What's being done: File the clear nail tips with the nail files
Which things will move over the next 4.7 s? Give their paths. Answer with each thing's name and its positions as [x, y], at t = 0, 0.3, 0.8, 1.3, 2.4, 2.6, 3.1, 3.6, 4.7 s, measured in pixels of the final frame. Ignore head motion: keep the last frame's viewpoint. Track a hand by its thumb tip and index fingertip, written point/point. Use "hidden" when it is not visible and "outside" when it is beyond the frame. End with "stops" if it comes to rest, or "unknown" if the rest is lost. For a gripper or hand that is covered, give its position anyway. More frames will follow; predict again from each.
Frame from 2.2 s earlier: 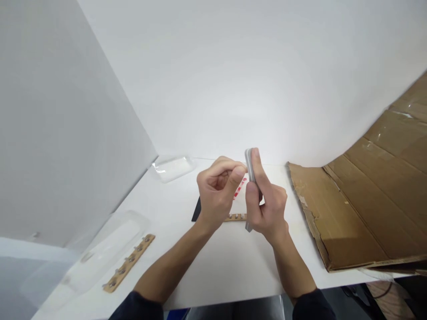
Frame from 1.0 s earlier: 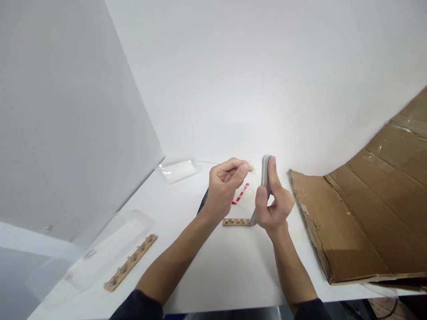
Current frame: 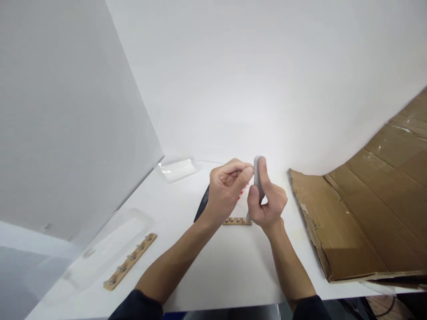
grey nail file: [257, 184] [261, 181] [265, 186] [266, 181] [258, 186] [265, 187] [262, 184] [267, 182] [270, 182]
left hand: [255, 166]/[254, 175] [255, 166]/[255, 175] [257, 166]/[254, 177] [255, 166]/[254, 175] [258, 170]/[249, 180] [257, 168]/[249, 178] [249, 166]/[247, 175] [258, 168]/[250, 177] [261, 171]/[247, 185]
right hand: [259, 184]/[267, 157] [263, 183]/[271, 154] [264, 186]/[274, 158] [264, 182]/[270, 153] [262, 183]/[257, 155] [263, 183]/[261, 153] [260, 180]/[256, 154] [272, 165]/[261, 154] [247, 181]/[257, 172]

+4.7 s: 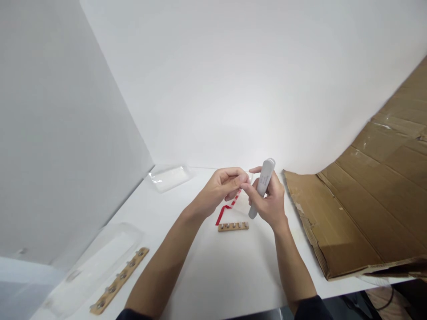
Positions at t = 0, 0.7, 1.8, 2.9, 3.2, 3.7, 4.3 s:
grey nail file: [262, 186] [252, 181] [254, 184] [254, 187] [252, 188] [253, 189] [272, 183]
left hand: [252, 175]/[239, 190] [243, 175]/[240, 185] [242, 178]/[241, 189] [242, 177]/[242, 188] [241, 173]/[241, 184] stops
right hand: [239, 186]/[249, 176] [251, 182]/[241, 160] [255, 185]/[246, 164] [255, 186]/[248, 163] [255, 186]/[246, 163] [255, 186]/[247, 161] [271, 180]/[264, 159]

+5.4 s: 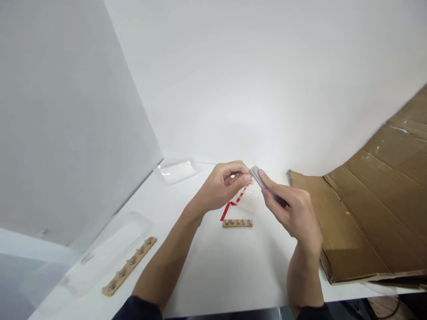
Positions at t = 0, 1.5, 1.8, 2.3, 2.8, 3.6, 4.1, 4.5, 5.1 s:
grey nail file: [268, 189] [272, 188] [270, 188] [270, 188] [268, 186] [265, 185] [259, 192] [258, 187] [260, 186]
clear nail tip: [253, 178] [263, 184] [262, 184] [261, 182] [260, 180] [259, 175] [252, 170] [251, 168] [256, 170]
left hand: [254, 176]/[247, 187] [257, 181]/[258, 191] [255, 180]/[256, 190] [256, 179]/[254, 189] [257, 175]/[252, 186] [257, 173]/[255, 182] [249, 170]/[251, 179] [254, 167]/[251, 178] [256, 165]/[253, 176]
right hand: [267, 193]/[258, 173] [271, 189]/[263, 169] [270, 188]/[262, 168] [269, 186]/[260, 168] [267, 185]/[259, 163] [266, 186]/[263, 157] [261, 189]/[259, 156] [260, 185]/[258, 155] [261, 183]/[266, 155]

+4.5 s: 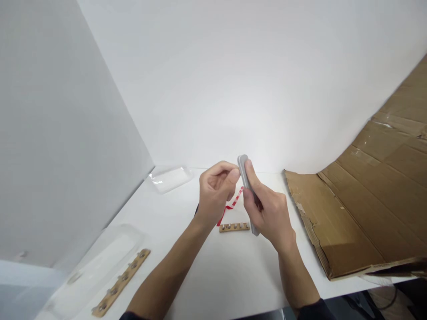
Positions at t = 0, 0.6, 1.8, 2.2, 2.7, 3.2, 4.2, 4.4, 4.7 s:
grey nail file: [248, 190] [250, 189] [247, 191] [246, 190] [249, 187] [241, 190] [255, 195] [259, 197] [263, 201]
clear nail tip: [240, 172] [245, 173] [241, 173] [242, 172] [246, 178] [239, 173] [241, 178] [245, 184] [251, 188]
left hand: [243, 170]/[241, 181] [244, 168]/[244, 179] [243, 173]/[243, 183] [242, 172]/[242, 183] [241, 174]/[243, 182] [237, 173]/[239, 182] [243, 175]/[240, 187] [244, 180]/[242, 189] [249, 184]/[247, 194]
right hand: [250, 188]/[246, 158] [251, 186]/[253, 158] [248, 187]/[253, 160] [244, 188]/[250, 157] [240, 190]/[256, 157] [237, 191]/[249, 158] [252, 198]/[244, 171] [258, 200]/[246, 178] [264, 202]/[250, 181]

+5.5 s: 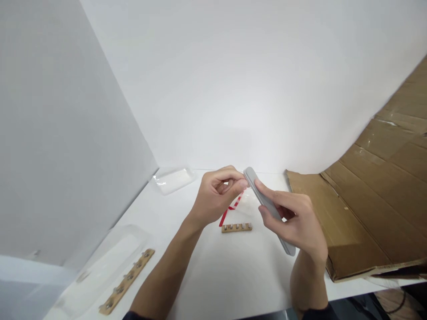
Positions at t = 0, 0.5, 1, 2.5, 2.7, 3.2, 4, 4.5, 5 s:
grey nail file: [269, 208] [265, 207] [264, 207] [261, 210] [263, 204] [260, 198] [277, 173] [266, 183] [267, 187]
right hand: [261, 207]/[250, 181] [261, 205]/[251, 177] [259, 205]/[250, 177] [253, 209]/[248, 177] [258, 201]/[257, 168] [256, 202]/[252, 170] [272, 179]/[268, 161] [248, 199]/[248, 180] [250, 194]/[248, 184]

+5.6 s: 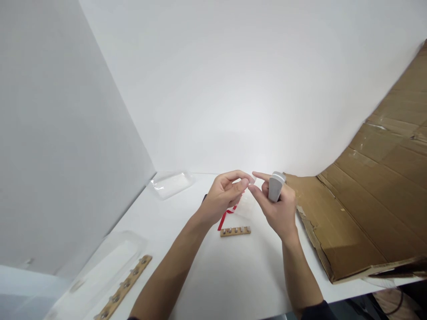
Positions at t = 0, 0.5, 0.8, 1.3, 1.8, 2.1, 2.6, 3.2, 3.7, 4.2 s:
grey nail file: [275, 188] [274, 185] [271, 185] [269, 189] [272, 182] [262, 178] [251, 180] [253, 181] [251, 178] [256, 179]
clear nail tip: [252, 180] [249, 177] [247, 178] [246, 182] [252, 180] [246, 176] [243, 175] [246, 180] [239, 175] [241, 175]
left hand: [252, 179]/[249, 188] [248, 174]/[250, 183] [246, 172]/[247, 184] [247, 173]/[241, 192] [253, 175]/[249, 189] [248, 172]/[245, 183] [243, 172]/[241, 179] [246, 174]/[242, 182] [241, 171]/[237, 183] [240, 170]/[238, 181]
right hand: [251, 186]/[250, 179] [255, 183]/[250, 181] [256, 182]/[250, 182] [247, 190]/[245, 180] [249, 185]/[251, 181] [257, 180]/[257, 168] [251, 187]/[242, 164] [251, 188]/[242, 167] [254, 186]/[242, 165] [256, 186]/[246, 162]

